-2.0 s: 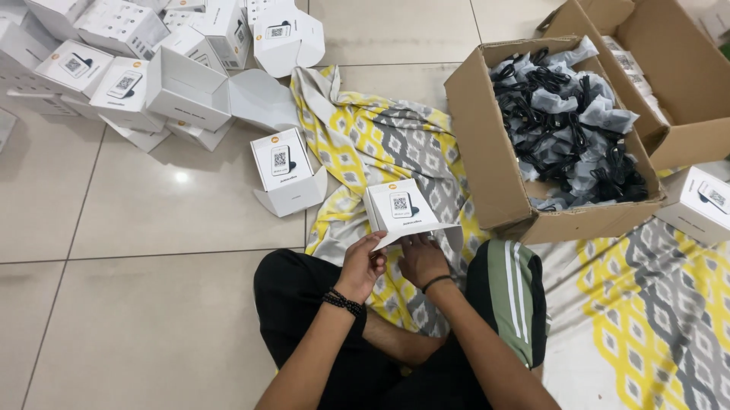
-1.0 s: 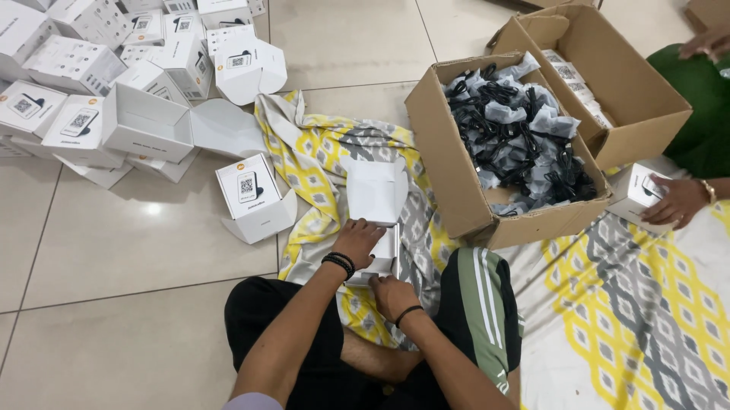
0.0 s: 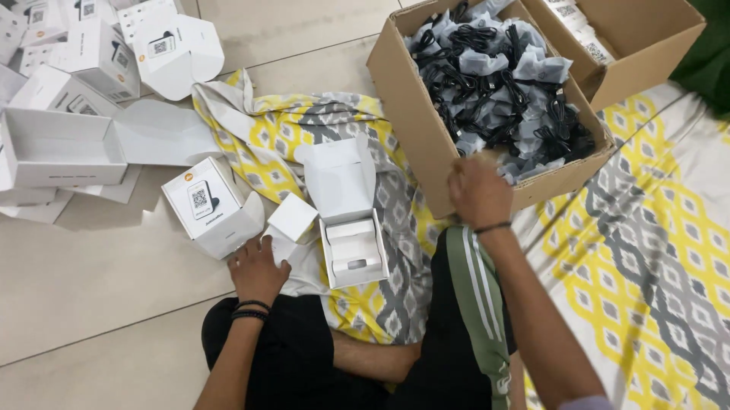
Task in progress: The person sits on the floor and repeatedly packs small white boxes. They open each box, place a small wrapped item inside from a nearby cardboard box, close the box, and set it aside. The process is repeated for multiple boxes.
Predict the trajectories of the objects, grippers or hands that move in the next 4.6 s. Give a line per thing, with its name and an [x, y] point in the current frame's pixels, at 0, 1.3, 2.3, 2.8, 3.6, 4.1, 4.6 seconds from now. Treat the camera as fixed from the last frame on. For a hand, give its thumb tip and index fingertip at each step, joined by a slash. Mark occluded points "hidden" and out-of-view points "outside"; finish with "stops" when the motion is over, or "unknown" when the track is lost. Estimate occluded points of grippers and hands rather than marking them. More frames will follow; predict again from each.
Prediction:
white cardboard insert: [290, 225] [269, 252] [269, 252] [269, 252] [269, 252] [278, 249] [348, 251]
small plastic-wrapped item: hidden [450, 153] [331, 288] [353, 249] [339, 249] hidden hidden
left hand: [284, 263]/[266, 241] [374, 239]/[366, 219] [320, 271]/[321, 281] [334, 268]/[329, 240] [329, 282]/[309, 258] [275, 288]/[240, 269] [324, 278]/[319, 255]
right hand: [453, 173]/[456, 166] [469, 156]/[474, 146] [331, 307]/[328, 267] [351, 248]/[356, 253] [338, 244]/[343, 228] [302, 252]/[304, 222] [374, 258]/[377, 235]

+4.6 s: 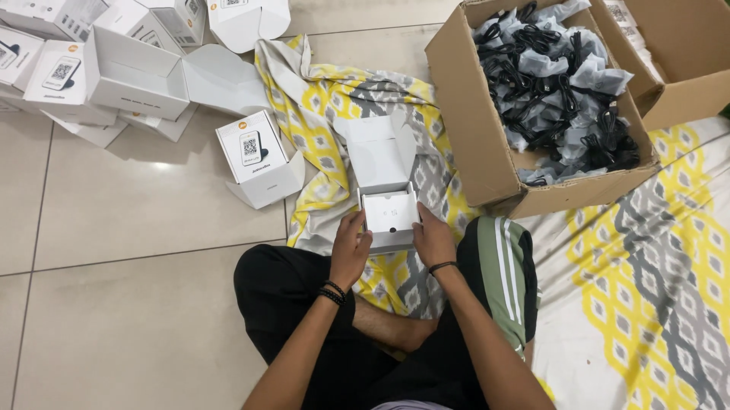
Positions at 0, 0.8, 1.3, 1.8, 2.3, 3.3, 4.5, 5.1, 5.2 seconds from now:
white product box with QR code print: [388, 211] [387, 205] [393, 217] [395, 211] [392, 207] [710, 157] hidden [688, 155] [688, 155]
white product box with QR code print: [258, 158] [258, 158] [258, 158] [258, 158] [258, 158] [258, 158] [317, 167] [385, 193] [386, 195]
left hand: [367, 233]/[364, 212] [359, 156]/[345, 155] [359, 195]/[369, 192] [350, 210]/[362, 196] [356, 190]/[361, 181] [665, 197]/[677, 157] [304, 194]/[281, 172] [363, 232]/[367, 204] [365, 228]/[369, 207]
right hand: [415, 224]/[421, 203] [426, 158]/[414, 163] [440, 185]/[414, 187] [436, 211]/[425, 204] [434, 196]/[421, 188] outside [345, 182]/[349, 150] [408, 262]/[406, 249] [389, 265]/[384, 247]

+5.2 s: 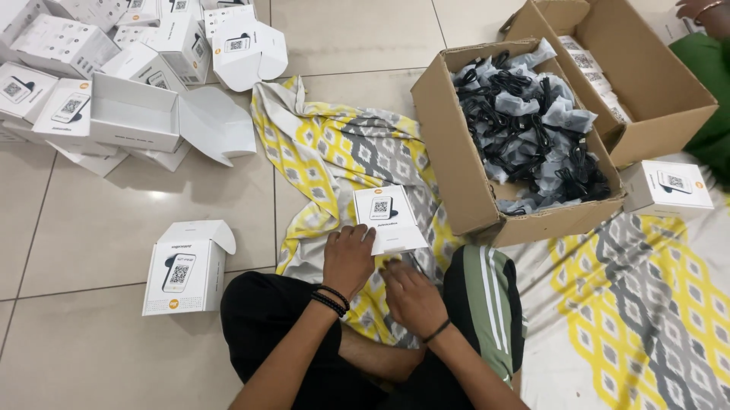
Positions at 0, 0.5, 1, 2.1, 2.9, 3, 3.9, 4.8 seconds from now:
white product box with QR code print: [387, 220] [397, 232] [393, 229] [386, 224] stops
white cardboard insert: hidden hidden [397, 227] [311, 223] [306, 228] stops
coiled black cable: hidden hidden hidden hidden [606, 212] [604, 226] hidden [375, 236]
small plastic-wrapped item: hidden hidden hidden hidden hidden hidden [366, 229] [389, 229]
left hand: [368, 251]/[372, 231] [381, 244]/[379, 241] [391, 235]/[390, 225] [314, 233]/[291, 213] [511, 199]/[511, 199] [506, 208]/[512, 202] [363, 222]/[365, 234] [376, 248]/[370, 224]
right hand: [390, 288]/[385, 270] [391, 274]/[392, 248] [397, 281]/[392, 260] [432, 235]/[434, 225] [634, 212]/[636, 207] [635, 228]/[636, 223] [366, 257]/[367, 236] [388, 228]/[388, 235]

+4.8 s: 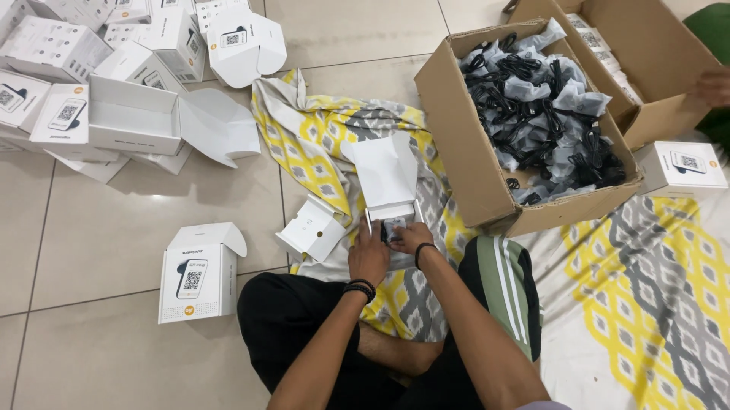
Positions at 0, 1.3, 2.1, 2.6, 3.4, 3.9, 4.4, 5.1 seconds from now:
white product box with QR code print: [394, 222] [394, 222] [394, 222] [393, 229] [386, 233] [384, 228] [387, 224] [392, 254]
white cardboard insert: [313, 229] [313, 229] [305, 232] [393, 229] [389, 234] [387, 232] [385, 229] hidden
small plastic-wrapped item: [396, 228] [391, 230] [385, 237] hidden hidden hidden hidden hidden
left hand: [385, 248]/[377, 224] [369, 239]/[373, 225] [311, 255]/[277, 247] [368, 257]/[362, 230] [371, 254]/[367, 235] [376, 249]/[367, 215] [352, 170]/[365, 174] [375, 245]/[361, 233]
right hand: [394, 226]/[395, 233] [389, 229]/[389, 236] [327, 219]/[322, 198] [422, 235]/[424, 216] [415, 242]/[418, 224] [409, 253]/[409, 218] [423, 168]/[403, 177] [407, 244]/[410, 233]

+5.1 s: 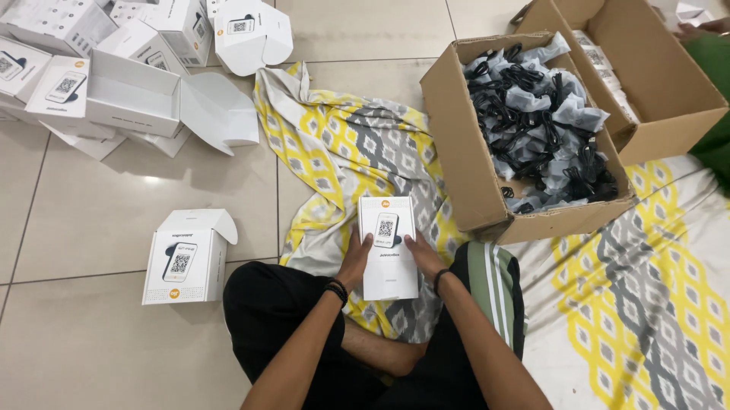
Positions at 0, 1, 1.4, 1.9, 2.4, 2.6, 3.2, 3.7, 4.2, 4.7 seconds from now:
white product box with QR code print: [388, 245] [524, 208] [681, 192] [654, 184] stops
white product box with QR code print: [187, 260] [187, 260] [187, 260] [187, 260] [197, 249] [180, 186] [176, 163] [337, 212] [375, 220] [357, 220]
left hand: [373, 234]/[359, 222] [497, 242]/[512, 194] [658, 201]/[673, 168] [362, 236]/[356, 212] [196, 281]/[164, 288] [218, 217]/[200, 220] [208, 184]/[150, 163] [301, 257]/[311, 190] [392, 267]/[408, 227] [356, 244]/[348, 223]
right hand: [404, 236]/[407, 226] [550, 245]/[580, 227] [705, 208]/outside [435, 198]/[431, 187] [219, 258]/[230, 222] [225, 249]/[224, 228] [294, 227]/[291, 219] [383, 222]/[374, 213] [399, 240]/[397, 232] [377, 255]/[367, 235]

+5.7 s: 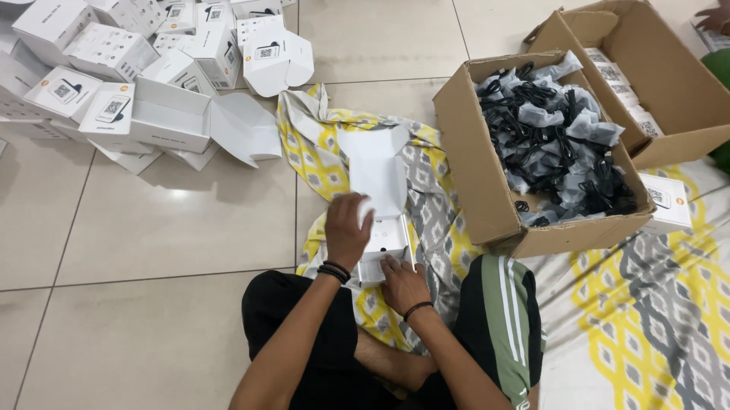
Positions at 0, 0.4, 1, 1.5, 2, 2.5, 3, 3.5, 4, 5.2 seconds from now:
white cardboard insert: [386, 236] [392, 237] [304, 202] [312, 231] stops
coiled black cable: hidden hidden hidden hidden hidden [564, 187] [593, 217] [389, 248] [380, 248] [380, 248]
small plastic-wrapped item: hidden hidden hidden hidden hidden hidden [531, 161] [349, 231] [359, 256] [388, 245]
left hand: [372, 211]/[364, 197] [383, 251]/[379, 234] [308, 217]/[282, 198] [417, 208]/[413, 187] [524, 177]/[521, 177] [515, 192]/[514, 187] [537, 184]/[519, 172] [368, 237]/[360, 232] [363, 243]/[356, 248] [371, 262]/[369, 232]
right hand: [385, 285]/[384, 261] [389, 289]/[389, 262] [391, 290]/[390, 254] [517, 201]/[518, 192] [518, 218]/[511, 198] [545, 208]/[546, 202] [584, 227]/[568, 228] [395, 253]/[387, 238] [368, 279]/[365, 258] [389, 242]/[388, 248]

